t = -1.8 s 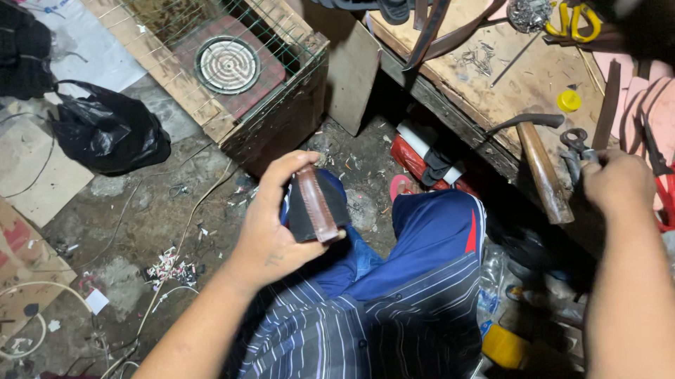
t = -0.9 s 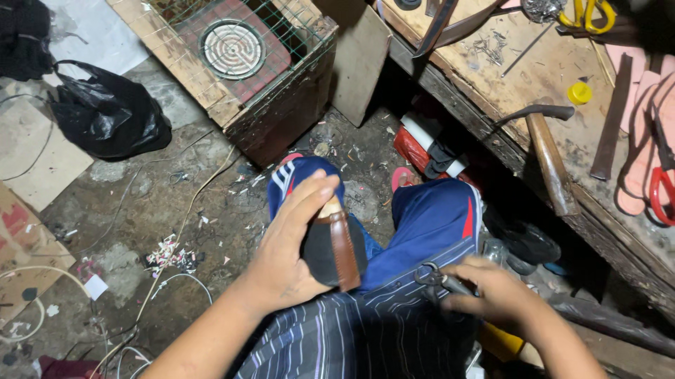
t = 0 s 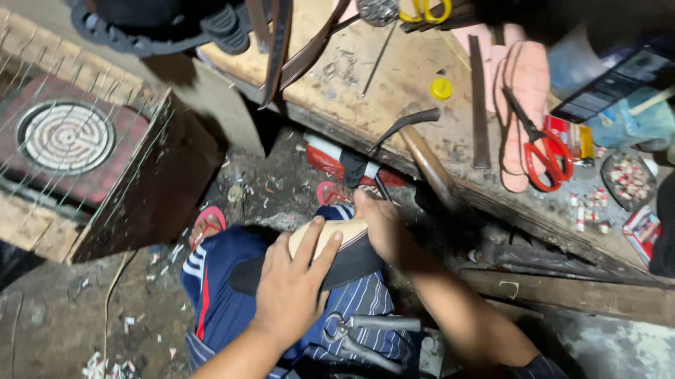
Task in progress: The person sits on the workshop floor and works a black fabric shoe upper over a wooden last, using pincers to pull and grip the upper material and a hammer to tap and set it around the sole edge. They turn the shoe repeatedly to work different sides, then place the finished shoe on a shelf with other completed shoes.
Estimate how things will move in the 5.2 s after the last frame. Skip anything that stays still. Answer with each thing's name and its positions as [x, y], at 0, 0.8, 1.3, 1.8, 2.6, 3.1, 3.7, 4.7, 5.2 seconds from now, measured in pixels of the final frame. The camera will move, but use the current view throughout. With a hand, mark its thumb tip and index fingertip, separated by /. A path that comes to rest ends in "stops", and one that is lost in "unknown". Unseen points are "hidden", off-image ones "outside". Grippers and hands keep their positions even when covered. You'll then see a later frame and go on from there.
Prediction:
black shoe on wooden last: [340, 256] [256, 331] outside [212, 287] [290, 343] [216, 262] [210, 223] [285, 277] [255, 273]
grey-handled metal pincers: [364, 334] [376, 315] [383, 306] [292, 331] [361, 365] [286, 269] [256, 243] [350, 289] [361, 289]
left hand: [324, 290]/[337, 232] [283, 340]/[228, 289] outside/[202, 366] [247, 302]/[178, 250] [310, 343]/[285, 314] [245, 274]/[211, 232] [228, 243]/[187, 181] [334, 257]/[333, 235] [330, 267]/[339, 242]
right hand: [361, 187]/[354, 222] [312, 337]/[292, 293] [386, 328]/[392, 310] outside/[273, 317] outside/[354, 378] [285, 286]/[292, 263] [253, 259]/[266, 231] [355, 298]/[335, 287] [364, 290]/[347, 285]

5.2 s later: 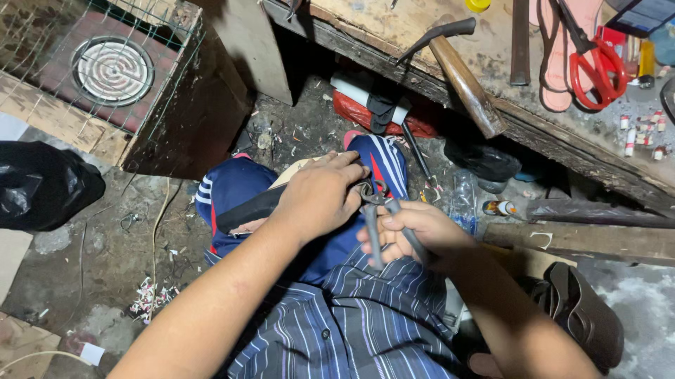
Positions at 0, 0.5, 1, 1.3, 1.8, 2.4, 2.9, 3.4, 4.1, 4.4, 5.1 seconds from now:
black shoe on wooden last: [283, 195] [302, 187] [298, 190] [297, 193] [302, 221] [270, 221] [281, 243] [276, 254] [276, 226] [268, 225] [267, 231]
grey-handled metal pincers: [384, 218] [381, 227] [374, 229] [382, 236] [397, 263] hidden hidden hidden [390, 265] stops
red-handled scissors: [587, 51] [587, 51] [587, 51] [587, 51] [587, 51] [587, 51] [587, 51] [587, 51] [588, 51] [617, 51] [378, 229]
left hand: [353, 193]/[363, 170] [361, 182]/[368, 159] [358, 187]/[367, 157] [359, 187]/[371, 158] [296, 178]/[319, 158] [257, 204]/[268, 183] [265, 236]/[288, 214] [251, 251]/[281, 212] [261, 209]/[281, 187] [263, 211]/[275, 188] [275, 227]/[277, 200]
right hand: [387, 218]/[370, 215] [387, 238]/[362, 222] [386, 232]/[353, 223] [381, 234]/[355, 232] [399, 282]/[388, 234] [310, 248]/[297, 215] [313, 267]/[309, 233] [337, 248]/[331, 205] [549, 59]/[598, 52] [564, 69]/[593, 73] [391, 262]/[395, 208]

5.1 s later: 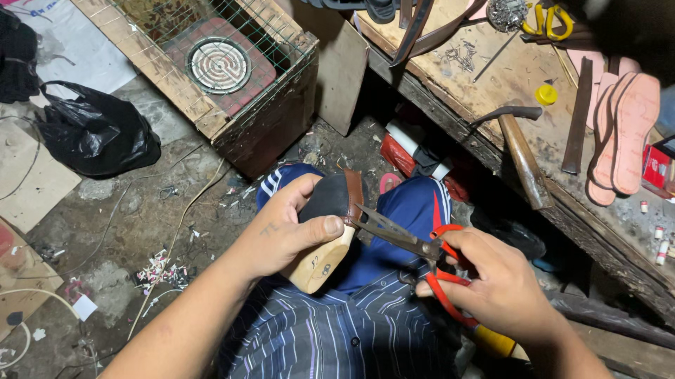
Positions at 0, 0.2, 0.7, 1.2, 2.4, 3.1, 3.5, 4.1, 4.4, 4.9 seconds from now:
black shoe on wooden last: [327, 228] [325, 227] [324, 226] [324, 228] [329, 208] [365, 208] [376, 202] [360, 213] [363, 211] [365, 207]
grey-handled metal pincers: [422, 295] [422, 295] [422, 295] [422, 295] hidden hidden [420, 290] [407, 243] [403, 244] [398, 237]
red-handled scissors: [432, 253] [432, 248] [432, 248] [429, 251] [632, 158] stops
left hand: [338, 225]/[340, 205] [337, 222]/[340, 204] [335, 216]/[337, 201] [336, 216]/[336, 206] [288, 136]/[319, 144] [391, 180]/[398, 171] [382, 192]/[380, 183] [371, 232]/[381, 203] [372, 227]/[380, 197] [382, 211]/[377, 189]
right hand: [424, 292]/[440, 244] [425, 282]/[449, 244] [426, 281]/[444, 245] [424, 282]/[442, 248] [368, 278]/[359, 241] [363, 301]/[369, 259] [401, 301]/[411, 290] [400, 257]/[410, 230] [400, 261]/[413, 259] [392, 252]/[407, 250]

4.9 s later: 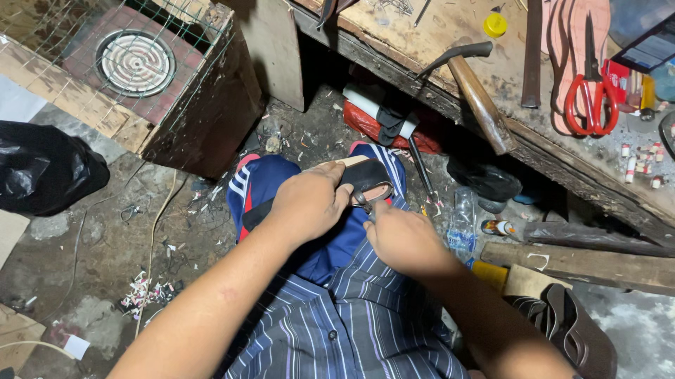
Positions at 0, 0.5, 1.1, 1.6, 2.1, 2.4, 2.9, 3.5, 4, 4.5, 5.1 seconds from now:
black shoe on wooden last: [329, 187] [324, 187] [341, 181] [319, 190] [314, 184] [317, 184] [319, 187] [322, 181] [330, 181] stops
grey-handled metal pincers: [370, 211] [373, 205] [407, 217] [341, 240] [328, 234] [327, 238] [325, 235] [317, 226] [318, 227] [375, 198] [377, 205]
left hand: [347, 188]/[339, 166] [351, 187]/[336, 164] [368, 171]/[374, 109] [279, 216]/[259, 185] [288, 226]/[286, 197] [286, 220]/[284, 192] [282, 228]/[289, 197] [286, 226]/[290, 182] [299, 219]/[292, 174] [305, 214]/[300, 171] [306, 214]/[299, 172]
right hand: [368, 226]/[383, 221] [371, 223]/[385, 208] [395, 222]/[382, 206] [336, 257]/[326, 238] [324, 250]/[315, 237] [329, 260]/[324, 216] [327, 252]/[327, 228] [324, 242]/[331, 228] [322, 242]/[331, 230] [384, 212]/[386, 188] [374, 219]/[374, 191]

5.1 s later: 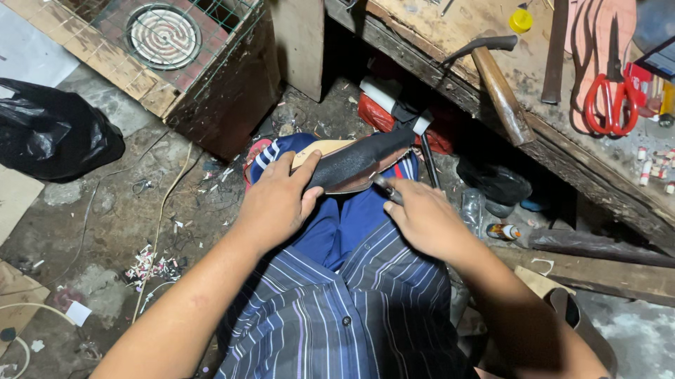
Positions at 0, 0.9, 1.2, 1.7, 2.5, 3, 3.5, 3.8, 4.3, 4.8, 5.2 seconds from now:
black shoe on wooden last: [348, 162] [352, 168] [347, 160] [350, 160] [353, 160] [350, 161] [356, 163] [354, 172] stops
grey-handled metal pincers: [389, 191] [390, 194] [380, 197] [393, 212] [395, 210] [394, 241] [401, 244] stops
wooden-handled hammer: [499, 87] [499, 87] [499, 87] [499, 87] [499, 87] [499, 87] [494, 88] [483, 131] [448, 191] [412, 167] [399, 180]
left hand: [320, 193]/[316, 152] [315, 196]/[313, 157] [358, 171]/[362, 130] [360, 172]/[367, 135] [370, 174]/[363, 145] [374, 168]/[356, 154] [375, 187]/[359, 143] [353, 186]/[357, 146] [353, 189]/[366, 149] [340, 182]/[346, 149] [342, 184]/[350, 160]
right hand: [385, 205]/[387, 178] [400, 206]/[404, 187] [387, 210]/[398, 193] [385, 215]/[375, 214] [393, 207]/[381, 207] [393, 267]/[388, 219] [481, 119]/[517, 86] [465, 168]/[466, 155] [419, 210]/[425, 189] [412, 200]/[413, 193] [408, 211]/[417, 176]

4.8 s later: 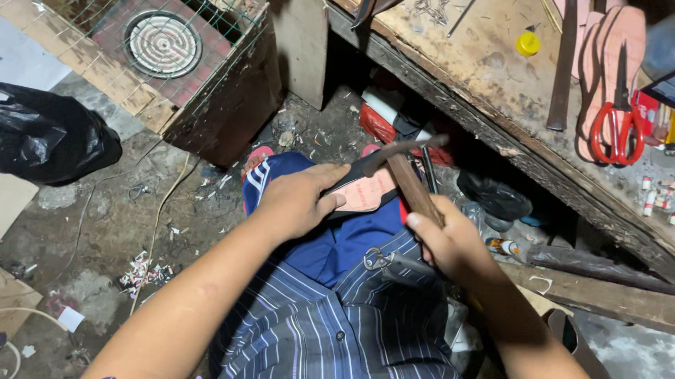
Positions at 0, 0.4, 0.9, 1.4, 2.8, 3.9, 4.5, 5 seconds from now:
black shoe on wooden last: [350, 192] [351, 191] [353, 190] [352, 191] [349, 185] [345, 185] [335, 192] [336, 194]
wooden-handled hammer: [412, 189] [400, 205] [405, 195] [402, 199] [376, 211] [431, 204] [415, 206] [375, 190]
left hand: [339, 201]/[346, 167] [341, 203]/[350, 178] [344, 204]/[344, 183] [341, 205]/[327, 197] [316, 211]/[320, 185] [305, 203]/[309, 173] [301, 219]/[300, 184] [304, 229]/[295, 180]
right hand: [411, 221]/[413, 212] [407, 233]/[417, 197] [409, 234]/[417, 220] [407, 237]/[421, 218] [384, 226]/[396, 209] [425, 232]/[432, 204] [420, 232]/[425, 197] [391, 219]/[387, 176]

